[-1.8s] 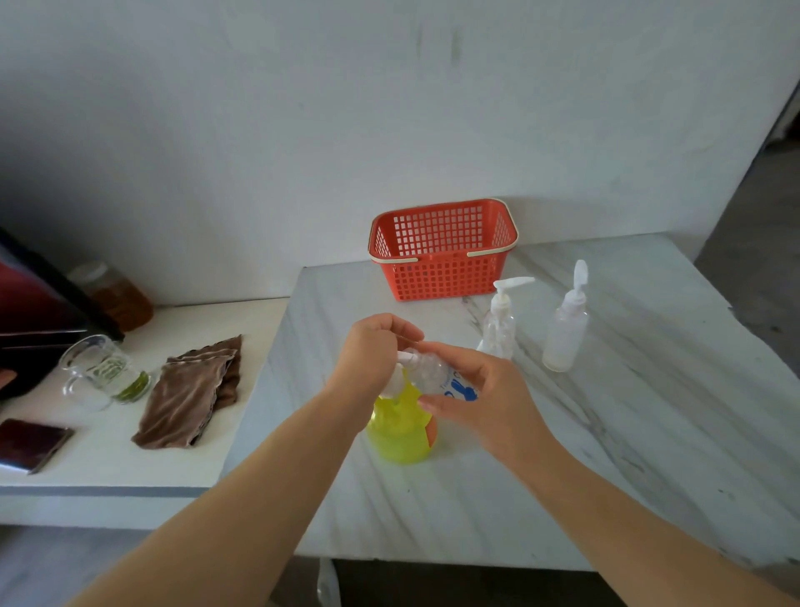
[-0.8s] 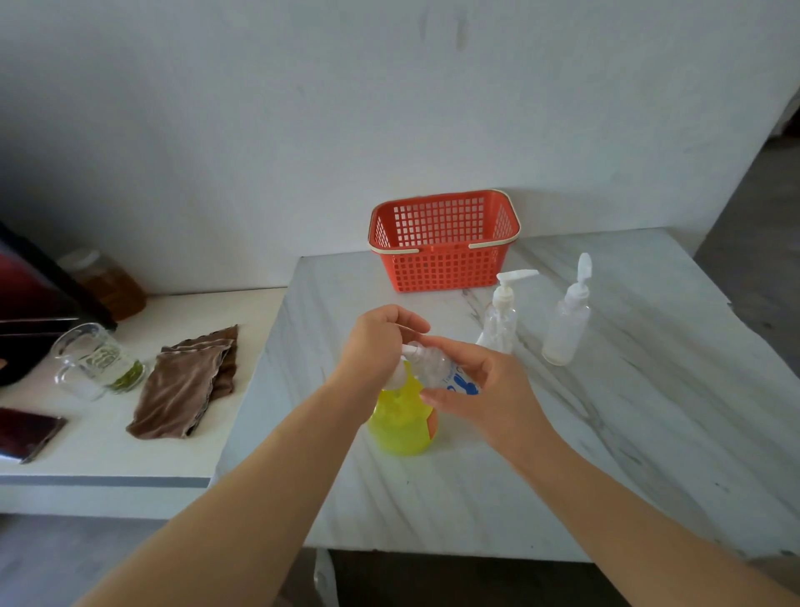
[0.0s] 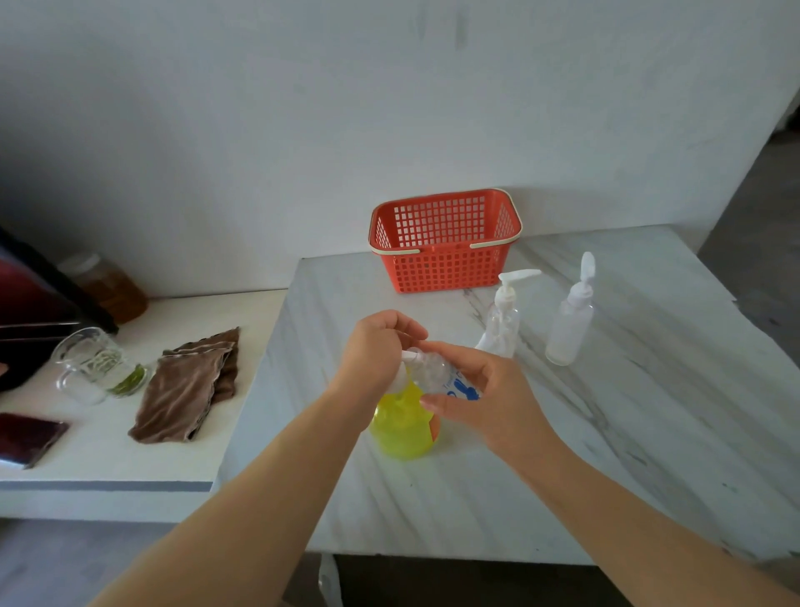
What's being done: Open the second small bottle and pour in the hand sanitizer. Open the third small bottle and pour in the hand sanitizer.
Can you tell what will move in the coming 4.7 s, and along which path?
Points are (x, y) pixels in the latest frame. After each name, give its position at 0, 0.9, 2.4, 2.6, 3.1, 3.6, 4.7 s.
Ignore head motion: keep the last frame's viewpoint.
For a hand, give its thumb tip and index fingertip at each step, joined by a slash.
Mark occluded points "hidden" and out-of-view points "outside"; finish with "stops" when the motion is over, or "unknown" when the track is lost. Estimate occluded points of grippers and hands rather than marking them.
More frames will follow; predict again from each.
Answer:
small clear bottle with blue label: (450, 380) (463, 378) (572, 376) (568, 385) (570, 422) (537, 431) (524, 444)
white pump cap with dip tube: hidden hidden hidden (514, 377) (430, 412) (370, 377) (393, 367)
left hand: (388, 346)/(425, 338) (382, 322)/(413, 308) (488, 371)/(472, 355) (512, 390)/(487, 369) (438, 423)/(440, 399) (342, 384)/(365, 367) (342, 355)/(385, 350)
right hand: (421, 403)/(417, 344) (437, 397)/(435, 343) (546, 390)/(559, 352) (531, 396)/(551, 359) (533, 429)/(554, 389) (499, 442)/(521, 396) (490, 462)/(510, 415)

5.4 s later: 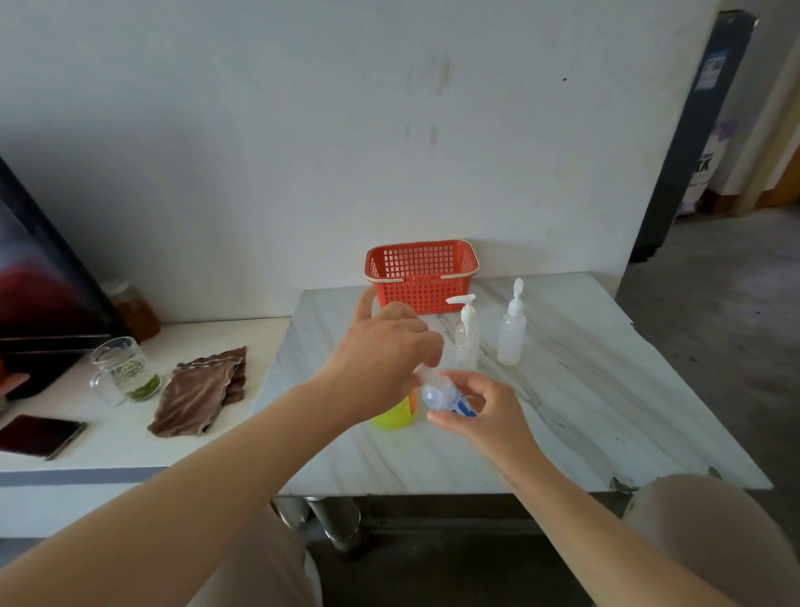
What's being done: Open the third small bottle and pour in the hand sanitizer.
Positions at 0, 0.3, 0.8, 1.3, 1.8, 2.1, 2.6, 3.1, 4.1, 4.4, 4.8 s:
small clear bottle with blue label: (449, 398) (441, 396) (437, 374) (428, 381) (436, 382) (438, 383) (444, 383) (445, 385) (437, 395) (434, 396) (433, 386)
white pump cap with dip tube: (421, 369) (424, 362) (420, 317) (407, 319) (420, 319) (424, 318) (434, 315) (436, 318) (425, 332) (418, 337) (414, 322)
left hand: (418, 374)/(430, 362) (404, 382)/(445, 363) (399, 356)/(397, 332) (420, 325)/(416, 326) (426, 331)/(424, 313) (432, 321)/(426, 317) (441, 321)/(443, 319) (442, 322)/(443, 309) (443, 336)/(423, 329) (433, 341)/(432, 347) (424, 323)/(429, 330)
right hand: (424, 407)/(439, 375) (418, 407)/(434, 377) (412, 370)/(429, 340) (402, 372)/(418, 343) (408, 365)/(427, 341) (411, 363)/(429, 339) (419, 360)/(439, 340) (420, 362)/(440, 341) (413, 377)/(430, 355) (410, 384)/(423, 361) (405, 370)/(426, 351)

